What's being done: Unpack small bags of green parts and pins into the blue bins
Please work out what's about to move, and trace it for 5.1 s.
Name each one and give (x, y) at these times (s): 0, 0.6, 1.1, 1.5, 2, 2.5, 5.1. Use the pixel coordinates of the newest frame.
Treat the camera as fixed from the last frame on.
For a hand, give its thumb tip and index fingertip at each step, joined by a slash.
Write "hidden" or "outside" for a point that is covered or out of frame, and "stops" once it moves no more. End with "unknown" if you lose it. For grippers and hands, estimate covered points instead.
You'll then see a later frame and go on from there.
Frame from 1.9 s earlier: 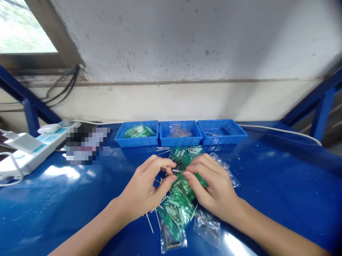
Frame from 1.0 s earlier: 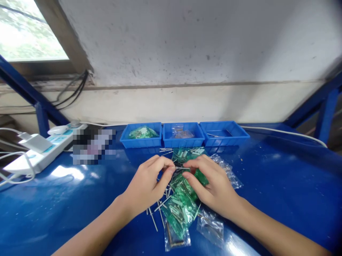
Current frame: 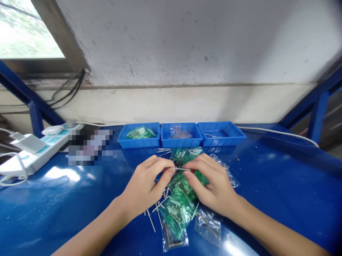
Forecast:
silver rivet pin: hidden hidden (170, 168) (173, 164) (177, 169) (176, 169) hidden
left hand: (170, 170)/(174, 171) (159, 169)/(162, 172) (164, 170)/(165, 170) (165, 161)/(166, 164) (170, 169)/(171, 169) (172, 172)/(174, 167) (165, 227)/(168, 207)
right hand: (187, 173)/(183, 171) (213, 141)/(222, 126) (185, 166)/(181, 158) (185, 170)/(179, 163) (187, 171)/(183, 170) (188, 171)/(184, 170) (194, 170)/(192, 182)

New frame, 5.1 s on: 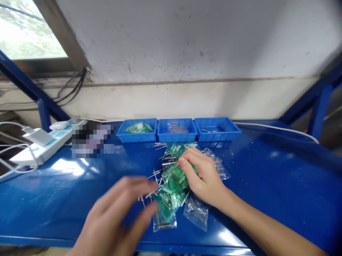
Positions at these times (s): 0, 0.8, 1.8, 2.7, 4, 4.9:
silver rivet pin: hidden hidden hidden (157, 152) (173, 158) (176, 159)
left hand: (153, 208)/(158, 192) (164, 156)/(168, 154) (158, 153)/(158, 154) (152, 152)/(154, 156) (170, 161)/(172, 157) (167, 159)/(169, 159)
right hand: (182, 160)/(180, 171) (181, 162)/(179, 162) (181, 158)/(181, 144) (182, 157)/(179, 153) (182, 159)/(179, 161) (182, 162)/(179, 165)

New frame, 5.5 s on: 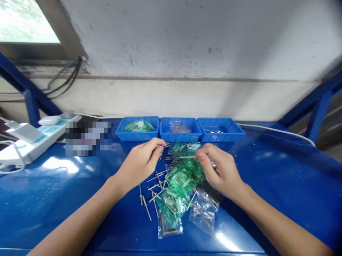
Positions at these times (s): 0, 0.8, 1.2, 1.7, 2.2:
silver rivet pin: hidden (165, 152) (176, 161) stops
left hand: (159, 149)/(165, 147) (159, 151)/(160, 154) (170, 162)/(173, 160) (169, 161)/(171, 165) (169, 159)/(170, 165)
right hand: (199, 156)/(196, 162) (181, 166)/(177, 154) (185, 163)/(182, 162) (186, 164)/(182, 162) (185, 167)/(183, 162)

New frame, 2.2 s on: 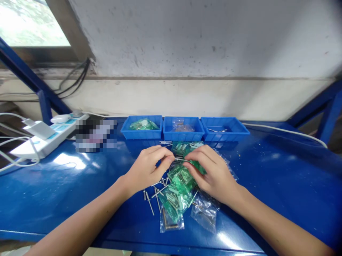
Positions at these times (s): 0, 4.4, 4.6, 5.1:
silver rivet pin: (180, 159) (185, 155) (189, 154) (182, 160)
right hand: (187, 165)/(184, 160) (193, 156)/(191, 162) (193, 155)/(191, 159) (192, 159)/(189, 162)

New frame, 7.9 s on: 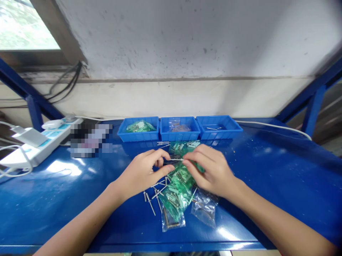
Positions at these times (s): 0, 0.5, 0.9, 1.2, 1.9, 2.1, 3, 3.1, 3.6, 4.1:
silver rivet pin: hidden (168, 168) (175, 167) (177, 163) (176, 160) (178, 161) (179, 162) (178, 163) (179, 164) hidden
left hand: (170, 165)/(168, 163) (164, 168)/(165, 170) (171, 166)/(173, 164) (172, 164)/(176, 164) (169, 162)/(171, 159) (167, 161)/(169, 160) (167, 161)/(169, 164) (166, 159)/(167, 166) (169, 161)/(169, 166) (161, 167)/(162, 166)
right hand: (189, 161)/(186, 159) (191, 152)/(188, 145) (181, 168)/(177, 167) (183, 165)/(180, 164) (185, 162)/(182, 164) (182, 164)/(180, 161) (184, 166)/(181, 163) (183, 167)/(180, 160) (183, 167)/(180, 166) (219, 125)/(223, 118)

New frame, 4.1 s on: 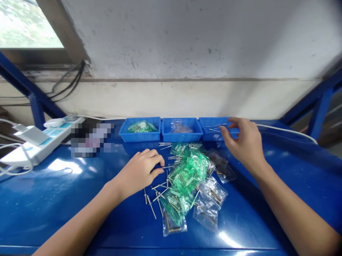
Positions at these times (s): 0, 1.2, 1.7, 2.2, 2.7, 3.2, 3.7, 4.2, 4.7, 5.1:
silver rivet pin: hidden hidden hidden hidden hidden (171, 184) (175, 160) (178, 161) (179, 162) (177, 165)
left hand: (162, 168)/(163, 167) (169, 161)/(172, 163) (171, 164)/(172, 162) (171, 164)/(172, 162) (170, 165)/(171, 171) (168, 180)/(168, 186) (168, 156)/(168, 159) (168, 160)/(171, 160) (171, 164)/(173, 160) (170, 161)/(169, 167)
right hand: (222, 126)/(226, 119) (182, 169)/(180, 162) (185, 166)/(182, 164) (186, 165)/(185, 165) (188, 166)/(185, 165) (212, 134)/(218, 124) (184, 167)/(182, 164) (185, 166)/(183, 165) (186, 166)/(184, 168) (183, 170)/(181, 166)

